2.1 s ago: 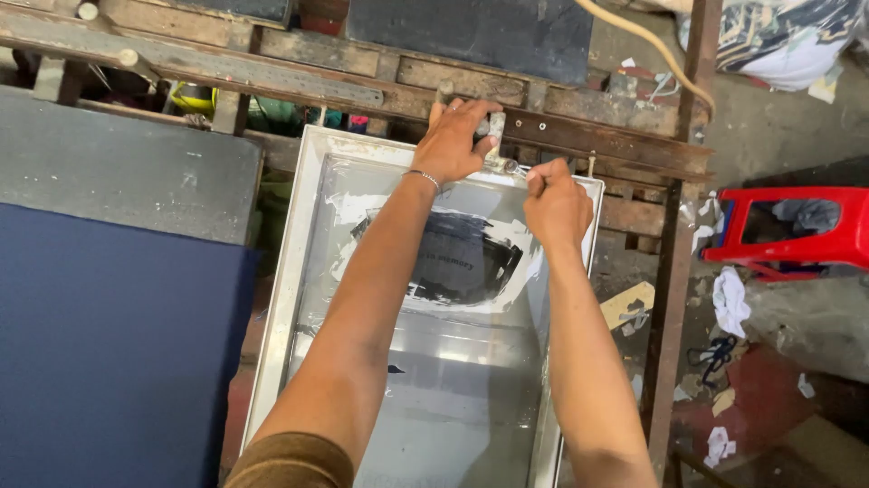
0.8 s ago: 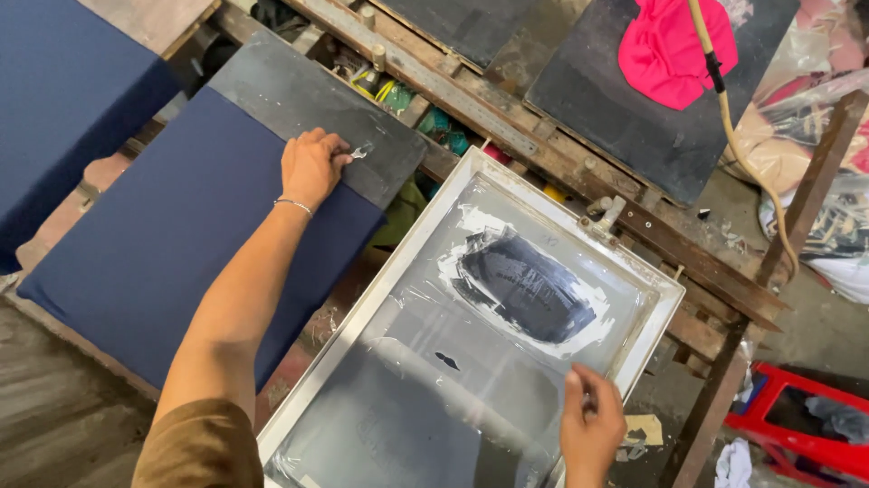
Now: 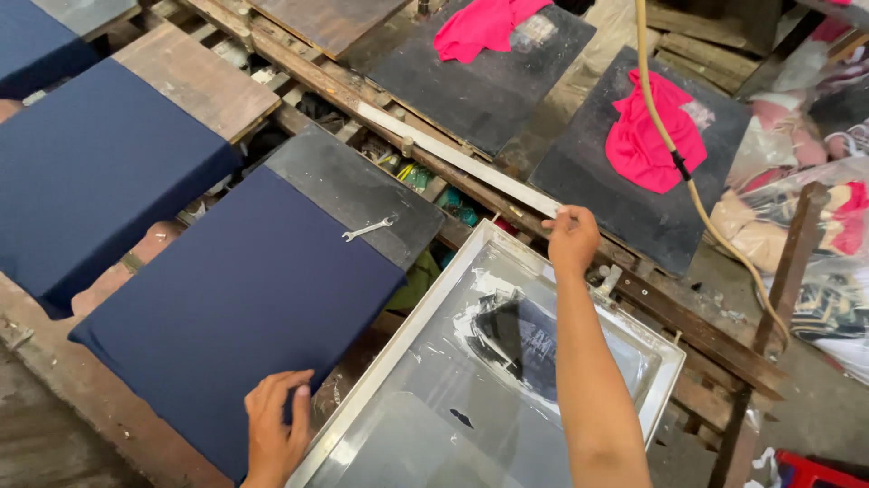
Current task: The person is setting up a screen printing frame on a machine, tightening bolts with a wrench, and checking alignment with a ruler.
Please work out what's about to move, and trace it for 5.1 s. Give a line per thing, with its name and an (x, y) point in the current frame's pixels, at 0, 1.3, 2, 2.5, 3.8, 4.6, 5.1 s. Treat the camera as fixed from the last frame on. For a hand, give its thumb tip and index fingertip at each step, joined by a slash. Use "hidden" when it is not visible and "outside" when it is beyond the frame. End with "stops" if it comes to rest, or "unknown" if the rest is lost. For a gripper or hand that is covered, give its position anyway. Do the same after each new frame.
long steel ruler: (464, 163) outside outside outside outside outside outside
aluminium screen printing frame: (472, 431) (472, 431) (472, 431) (473, 428) (478, 451) (465, 447) (462, 446)
left hand: (301, 391)/(313, 376) outside outside outside outside outside outside
right hand: (565, 212)/(558, 213) outside outside outside outside outside outside

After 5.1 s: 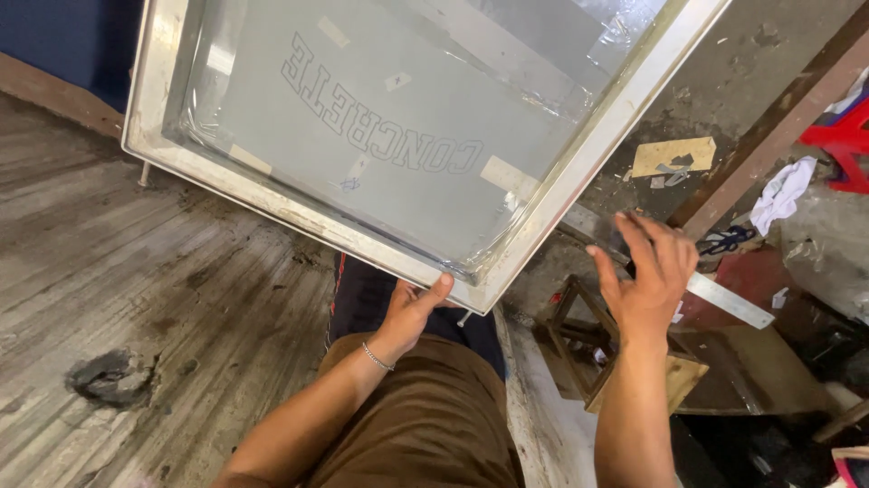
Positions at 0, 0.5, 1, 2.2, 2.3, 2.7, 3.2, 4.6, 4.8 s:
long steel ruler: (625, 244) (632, 253) (627, 245) (624, 244) (623, 243) (622, 243) (639, 252) (673, 285) (674, 316)
aluminium screen printing frame: (441, 34) (442, 32) (440, 37) (438, 37) (439, 37) (436, 39) (439, 37) (422, 72) outside
left hand: (450, 274)/(444, 266) (445, 278)/(447, 275) (452, 277)/(449, 271) (449, 278)/(450, 275) (451, 279)/(450, 279) (449, 277)/(451, 272) (451, 275)/(464, 273) (394, 324)/(443, 309) (408, 303)/(443, 295)
right hand: (590, 242)/(617, 219) (594, 238)/(605, 218) (587, 234)/(600, 213) (586, 235)/(600, 216) (586, 235)/(600, 215) (585, 236)/(600, 215) (588, 235)/(600, 217) (597, 255)/(603, 233) (625, 295)/(651, 271)

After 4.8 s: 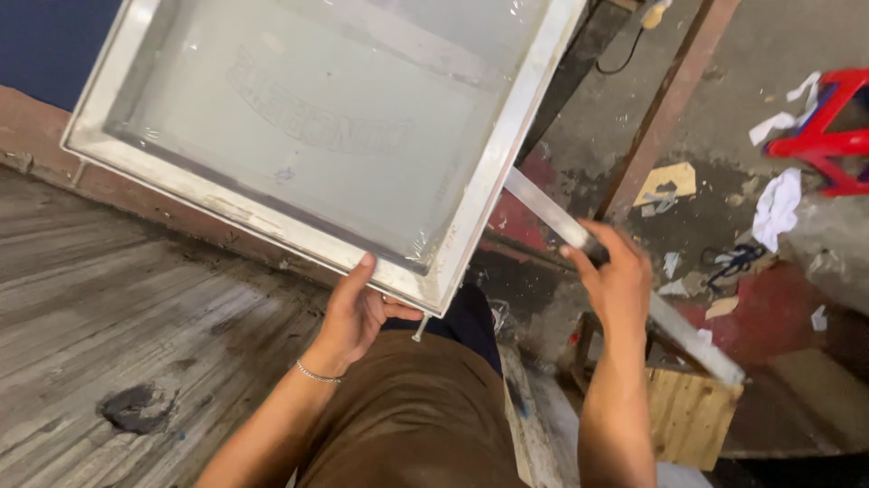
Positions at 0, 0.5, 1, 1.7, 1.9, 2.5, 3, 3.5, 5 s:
long steel ruler: (608, 262) (640, 304) (512, 123) (42, 36) outside (12, 18) (28, 43) outside (45, 3)
aluminium screen printing frame: (360, 27) (345, 5) (170, 12) outside outside outside (389, 40) (396, 49) (392, 43)
left hand: (369, 262)/(403, 263) (365, 254)/(395, 247) (319, 425)/(382, 348) (54, 73)/(76, 95) (24, 61)/(53, 80) (38, 93)/(75, 111) (17, 84)/(69, 108) outside (174, 74)/(171, 43)
right hand: (564, 251)/(580, 226) (642, 311)/(653, 295) (497, 216)/(508, 213) (498, 216)/(519, 229) (489, 217)/(501, 217) (512, 229)/(513, 221) (498, 224)/(502, 212) (506, 227)/(493, 238) (489, 201)/(499, 178)

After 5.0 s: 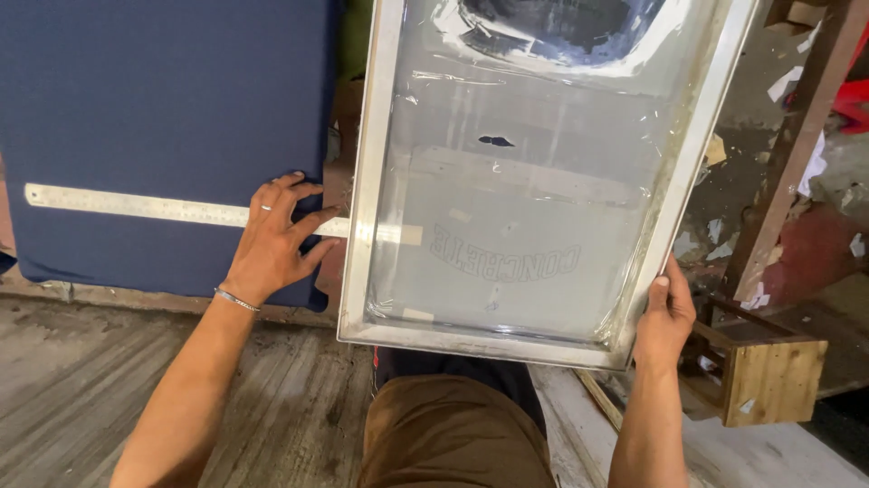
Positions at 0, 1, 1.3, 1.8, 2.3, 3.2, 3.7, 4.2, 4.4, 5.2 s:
long steel ruler: (224, 216) (228, 207) (234, 206) (235, 206) (236, 203) (237, 203) (231, 208) (224, 215) (215, 216) (225, 229)
aluminium screen printing frame: (530, 149) (525, 159) (520, 160) (521, 161) (521, 162) (521, 161) (526, 159) (526, 160) (525, 158) (608, 147)
right hand: (663, 281)/(666, 256) (662, 271)/(673, 254) (655, 269)/(665, 249) (655, 268)/(665, 249) (655, 267)/(662, 247) (656, 267)/(664, 248) (664, 271)/(672, 254) (663, 274)/(668, 254) (660, 274)/(669, 257) (764, 281)/(752, 256)

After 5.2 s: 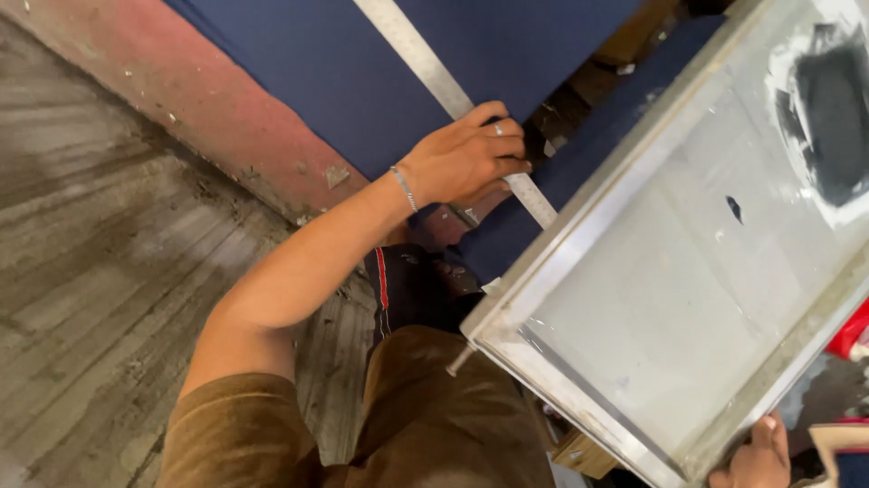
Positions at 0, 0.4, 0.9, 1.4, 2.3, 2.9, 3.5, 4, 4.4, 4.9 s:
long steel ruler: (441, 84) (432, 78) (434, 79) (434, 81) (444, 50) outside outside stops
aluminium screen printing frame: (726, 251) (788, 255) (788, 256) (750, 249) (713, 240) (680, 202) (677, 195) (681, 193) stops
left hand: (513, 177)/(529, 168) (505, 179)/(513, 163) (504, 179)/(513, 161) (503, 181)/(511, 162) (530, 154)/(552, 153) (527, 36)/(544, 4) (622, 186)/(588, 168) (653, 171)/(615, 171) (671, 181)/(629, 183) (683, 183)/(641, 193)
right hand: (775, 424)/(770, 399) (857, 469)/(840, 448) (865, 461)/(853, 440) (786, 422)/(784, 400) (786, 422)/(768, 397) (735, 382)/(734, 367) (769, 343)/(744, 329) (785, 331)/(760, 323) (774, 327)/(752, 319) (768, 325)/(748, 321)

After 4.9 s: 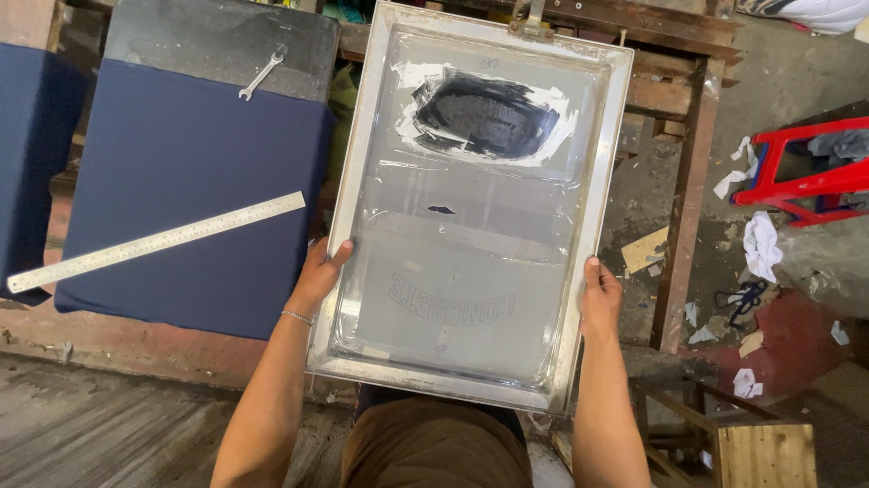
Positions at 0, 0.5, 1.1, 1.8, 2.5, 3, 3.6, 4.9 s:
small steel wrench: (262, 75) (262, 75) (262, 75) (262, 75) (262, 75) (262, 73) (514, 53) (595, 21)
left hand: (351, 237)/(348, 255) (351, 237)/(347, 254) (352, 236)/(348, 250) (349, 236)/(344, 249) (314, 163)/(298, 167) (260, 89)/(236, 83) (511, 51)/(511, 38) (517, 37)/(522, 30)
right hand: (593, 259)/(581, 265) (594, 259)/(581, 269) (594, 262)/(582, 269) (596, 268)/(584, 275) (594, 259)/(596, 265) (563, 150)/(562, 145) (524, 68)/(522, 80) (590, 16)/(586, 30)

